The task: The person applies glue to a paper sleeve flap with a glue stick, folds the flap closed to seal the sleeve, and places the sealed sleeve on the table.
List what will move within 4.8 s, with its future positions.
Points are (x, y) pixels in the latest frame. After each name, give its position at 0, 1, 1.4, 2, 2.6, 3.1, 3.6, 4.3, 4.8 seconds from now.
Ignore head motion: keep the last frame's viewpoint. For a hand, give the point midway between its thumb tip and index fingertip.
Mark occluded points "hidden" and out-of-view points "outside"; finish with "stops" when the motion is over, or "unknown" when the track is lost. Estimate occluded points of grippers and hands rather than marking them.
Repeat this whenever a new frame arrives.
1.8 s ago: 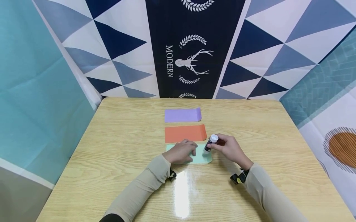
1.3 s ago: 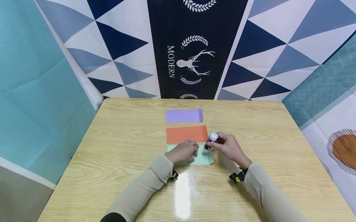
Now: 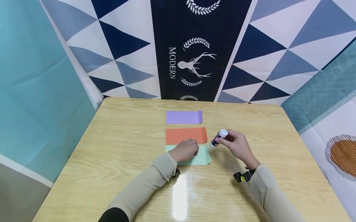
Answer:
glue stick: (219, 138) (226, 137) (226, 138) (226, 138) (227, 139) (226, 138) stops
left hand: (200, 154) (209, 150) (211, 152) (210, 154) (214, 157) (210, 158) (208, 161) stops
right hand: (222, 138) (230, 136) (230, 137) (230, 137) (231, 138) (231, 137) stops

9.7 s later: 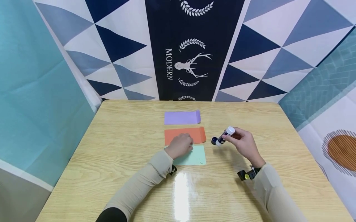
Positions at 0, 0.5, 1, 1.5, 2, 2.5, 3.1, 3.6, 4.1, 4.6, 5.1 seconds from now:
glue stick: (225, 136) (223, 136) (223, 136) (223, 136) (221, 130) (215, 122) (201, 122) (199, 124) (199, 124) (199, 127) (199, 133)
left hand: (198, 147) (195, 138) (197, 138) (194, 139) (195, 138) (198, 137) stops
right hand: (229, 135) (227, 135) (228, 135) (228, 135) (225, 128) (218, 121) (205, 123) (202, 125) (202, 126) (202, 130) (202, 135)

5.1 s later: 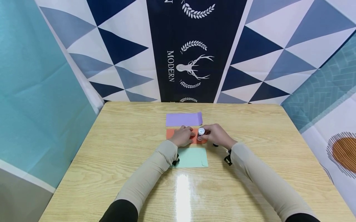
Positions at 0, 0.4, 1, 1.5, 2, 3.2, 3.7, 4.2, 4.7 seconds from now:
glue stick: (201, 134) (201, 126) (200, 127) (201, 136) (201, 125) (204, 130) (201, 126) (202, 135) (201, 126)
right hand: (204, 136) (204, 128) (203, 130) (205, 137) (205, 127) (207, 131) (203, 128) (205, 136) (205, 129)

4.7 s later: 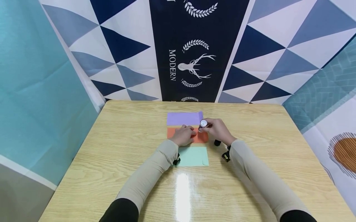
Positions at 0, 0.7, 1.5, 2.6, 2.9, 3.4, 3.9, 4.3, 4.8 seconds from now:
glue stick: (202, 126) (202, 130) (215, 127) (202, 123) (202, 125) (202, 133) (206, 137) (214, 129) (219, 127)
left hand: (202, 137) (202, 137) (200, 138) (202, 137) (202, 137) (201, 137) (201, 136) (201, 137) (207, 132)
right hand: (206, 128) (205, 132) (219, 127) (205, 124) (205, 126) (206, 136) (209, 138) (217, 129) (222, 127)

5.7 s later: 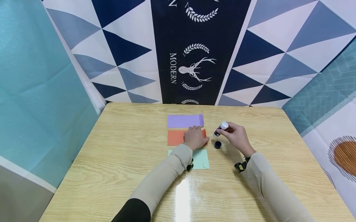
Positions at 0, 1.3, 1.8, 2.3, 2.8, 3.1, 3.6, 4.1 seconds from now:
left hand: (210, 134) (207, 138) (207, 140) (207, 140) (206, 143) (205, 143) (207, 138) (206, 143)

